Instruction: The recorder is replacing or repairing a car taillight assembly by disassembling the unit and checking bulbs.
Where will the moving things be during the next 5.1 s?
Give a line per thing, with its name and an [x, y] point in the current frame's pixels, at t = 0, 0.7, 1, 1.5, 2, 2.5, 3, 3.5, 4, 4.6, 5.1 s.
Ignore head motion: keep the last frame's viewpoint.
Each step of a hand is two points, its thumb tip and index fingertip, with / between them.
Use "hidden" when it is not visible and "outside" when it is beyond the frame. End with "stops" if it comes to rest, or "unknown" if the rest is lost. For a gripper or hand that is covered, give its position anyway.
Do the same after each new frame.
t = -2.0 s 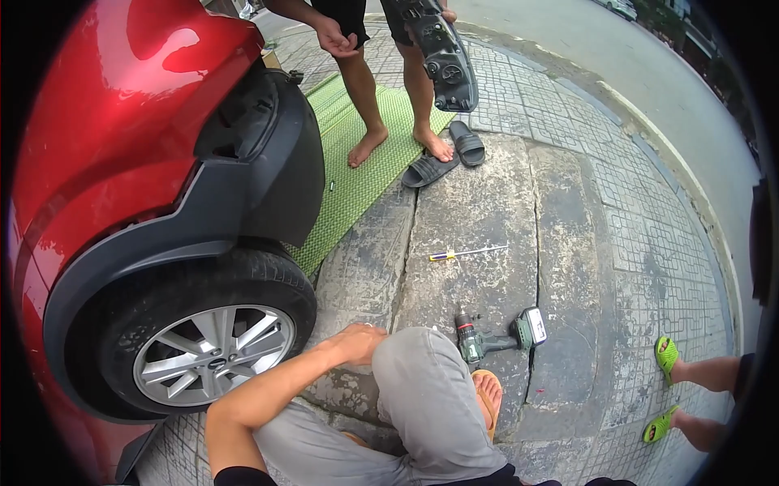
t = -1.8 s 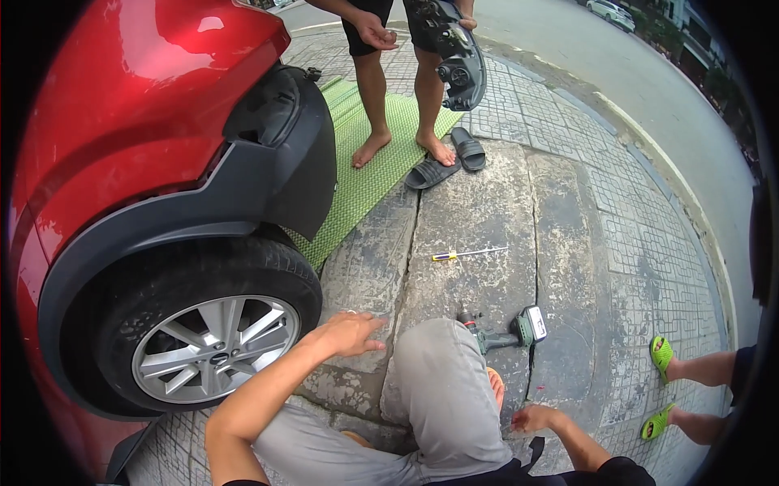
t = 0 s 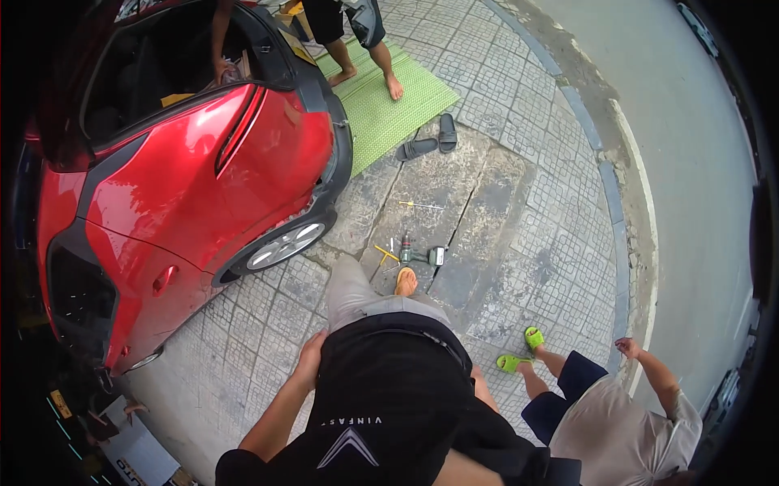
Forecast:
red taillight assembly: hidden [381, 25] [381, 25] [381, 25] [381, 25] [381, 109] [383, 102] [380, 105] [412, 120] [431, 132] [426, 132]
clear plastic wrap piece: hidden [381, 25] [381, 25] [381, 25] [381, 25] [381, 109] [383, 102] [378, 107] [408, 119] [423, 132] [405, 128]
left hand: [322, 333]/[329, 341] [411, 199]/[403, 207] [464, 91]/[458, 91] outside [436, 54]/[425, 44] [394, 143]/[394, 143] [399, 142]/[399, 140] [398, 132]/[395, 136] [392, 126]/[391, 116] unknown
right hand: [469, 376]/[464, 377] [548, 212]/[547, 220] [567, 152]/[571, 165] [519, 78]/[526, 83] [423, 94]/[424, 95] [367, 119]/[363, 117] [367, 118]/[367, 117] [367, 110]/[367, 106] [389, 107]/[390, 105] [415, 116]/[414, 115] [405, 91]/[401, 94]

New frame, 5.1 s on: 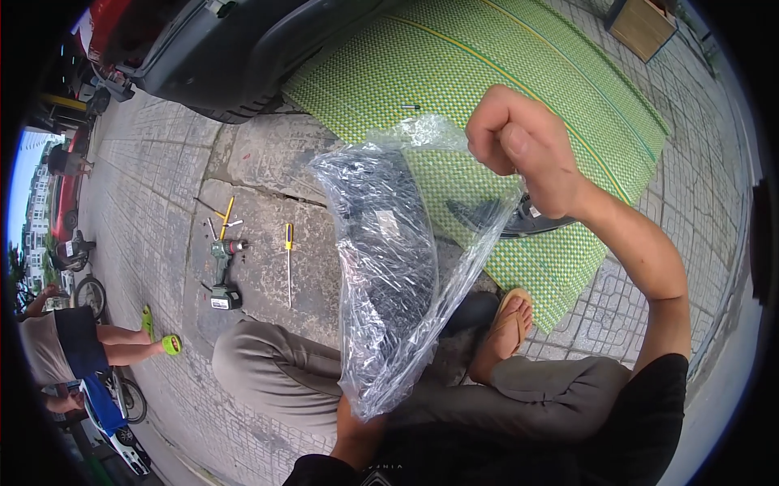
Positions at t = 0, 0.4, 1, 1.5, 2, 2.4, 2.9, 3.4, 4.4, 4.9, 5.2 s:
red taillight assembly: [401, 271] [397, 261] [391, 246] [379, 272] [354, 312] [356, 270] [394, 292] [375, 258] [328, 260] [309, 279] [276, 308]
clear plastic wrap piece: [438, 207] [436, 198] [384, 231] [389, 271] [455, 236] [387, 273] [401, 291] [438, 268] [421, 260] [413, 225] [407, 225]
right hand: [487, 162]/[478, 151] [477, 218]/[474, 204] [421, 162]/[413, 191] [386, 181]/[377, 208] [475, 133]/[492, 136] [392, 228]/[381, 236] [381, 264]/[407, 275] [429, 236]/[418, 249] [432, 284]/[448, 276] [461, 221]/[483, 202] [449, 245]/[464, 203]

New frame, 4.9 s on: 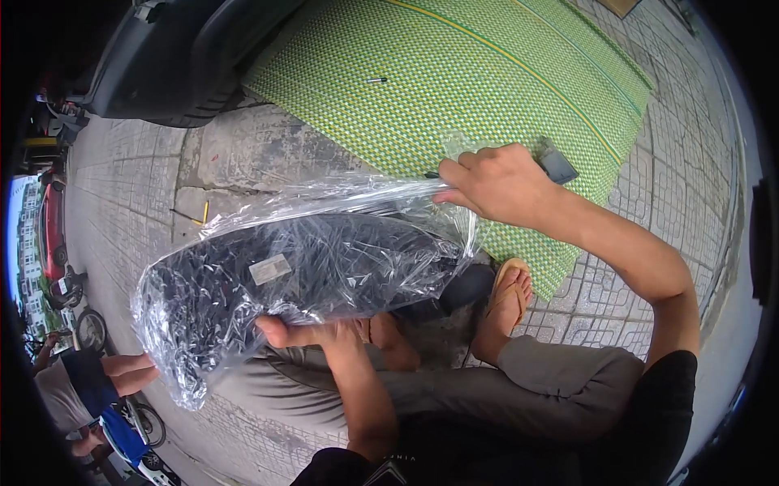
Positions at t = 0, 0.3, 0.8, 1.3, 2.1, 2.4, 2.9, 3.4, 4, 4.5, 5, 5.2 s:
red taillight assembly: [292, 279] [264, 314] [236, 345] [307, 288] [360, 209] [380, 236] [422, 240] [343, 279] [360, 261] [413, 241] [466, 270] [391, 277]
clear plastic wrap piece: [389, 213] [384, 213] [367, 202] [399, 174] [382, 94] [422, 97] [535, 80] [484, 153] [503, 161] [495, 171] [563, 149] [550, 93]
left hand: [255, 320]/[258, 258] [245, 386]/[220, 300] [255, 390]/[214, 340] [270, 331]/[278, 276] [310, 238]/[364, 193] [322, 254]/[350, 203] [368, 246]/[397, 218] [330, 268]/[368, 228] [328, 276]/[365, 244] [336, 245]/[386, 210] [414, 293]/[445, 246] [360, 257]/[414, 221]
right hand: [445, 197]/[467, 174] [434, 228]/[446, 180] [430, 214]/[435, 218] [442, 99]/[432, 62] [389, 80]/[414, 147] outside/[451, 198] unknown

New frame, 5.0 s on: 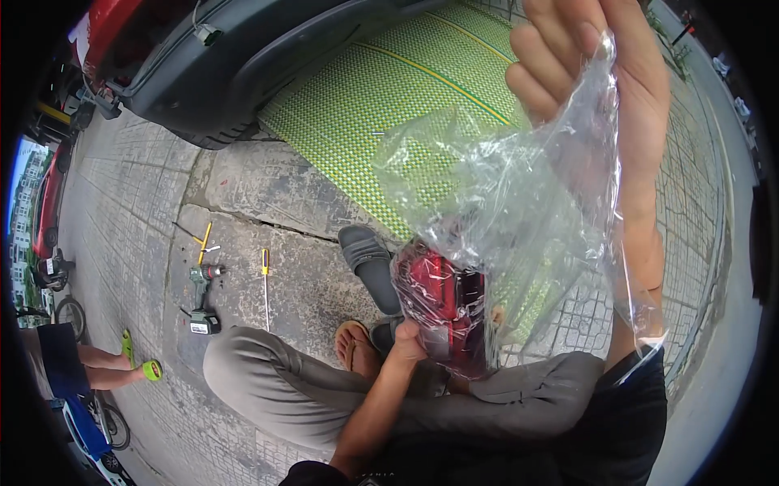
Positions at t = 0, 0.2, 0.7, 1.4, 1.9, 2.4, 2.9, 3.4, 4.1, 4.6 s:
red taillight assembly: [443, 304] [376, 302] [367, 302] [383, 268] [377, 290] [386, 285] [389, 300] [384, 295] [392, 286] [378, 279]
clear plastic wrap piece: [523, 194] [527, 150] [532, 168] [507, 172] stops
long clear plastic wrap strip: hidden hidden [362, 294] [372, 264] [376, 274] [377, 276] [382, 240] [390, 289] [401, 278] [402, 212]
left hand: [396, 320]/[426, 283] [351, 283]/[400, 255] [335, 302]/[352, 258] [327, 294]/[327, 261] [299, 287]/[327, 251] [294, 285]/[326, 247] [307, 281]/[334, 243] [321, 272]/[348, 241] [359, 276]/[377, 266] [320, 282]/[335, 257]

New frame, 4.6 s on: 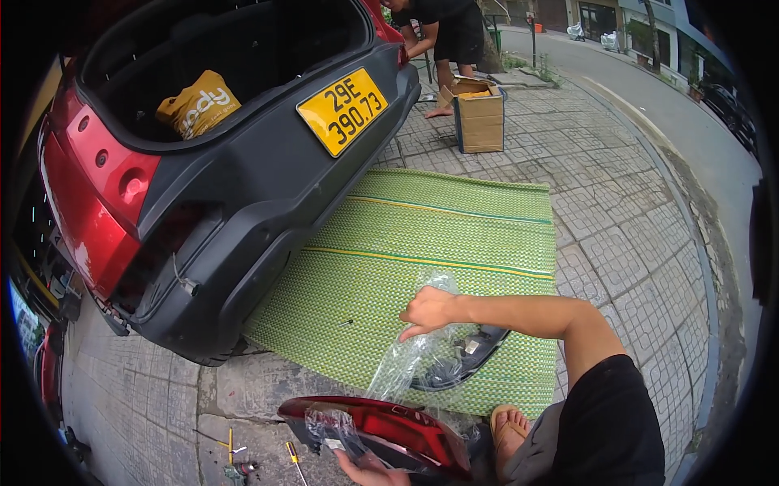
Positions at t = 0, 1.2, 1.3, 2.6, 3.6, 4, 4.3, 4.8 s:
red taillight assembly: [383, 435] [362, 354] [362, 345] [417, 447] [407, 369] [416, 361] stops
smoked black taillight assembly: [466, 357] [466, 357] [466, 357] [466, 357] [522, 342] [506, 350] [513, 354] [515, 346]
long clear plastic wrap strip: [396, 377] [336, 464] [330, 464] [311, 435] stops
left hand: [336, 450]/[344, 431] outside/[279, 484] outside [356, 449]/[378, 422] [382, 340]/[389, 340] [408, 335]/[389, 333] [410, 339]/[388, 333] [499, 368]/[498, 379]
right hand: [402, 340]/[417, 317] [388, 381]/[366, 340] [388, 368]/[367, 330] [404, 393]/[391, 428] [537, 347]/[518, 346] [519, 375]/[508, 363] [530, 372]/[518, 364] [526, 344]/[517, 342]

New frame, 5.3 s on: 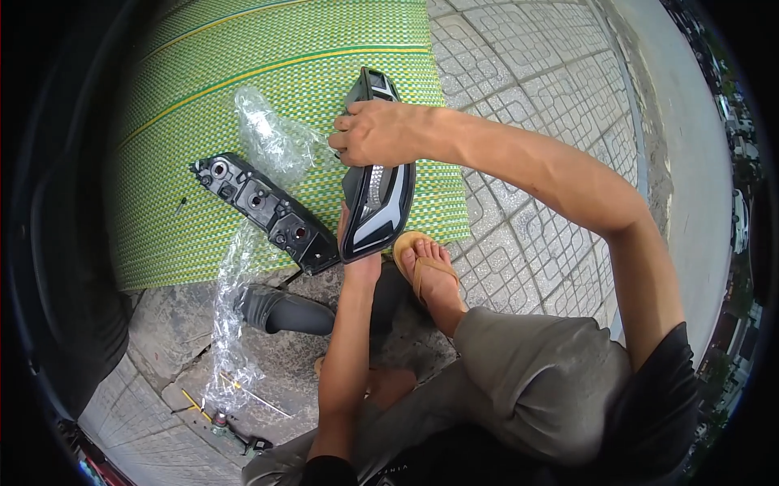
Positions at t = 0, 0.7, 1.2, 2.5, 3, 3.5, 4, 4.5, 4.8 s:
smoked black taillight assembly: [375, 170] [416, 156] [395, 204] stops
bulb in black socket: hidden [335, 187] [305, 206] hidden hidden hidden hidden hidden hidden
left hand: [339, 209]/[358, 196] [327, 208]/[347, 208] [302, 235]/[329, 215] unknown
right hand: [366, 155]/[361, 153] [451, 187]/[434, 181] [317, 195]/[280, 183] unknown

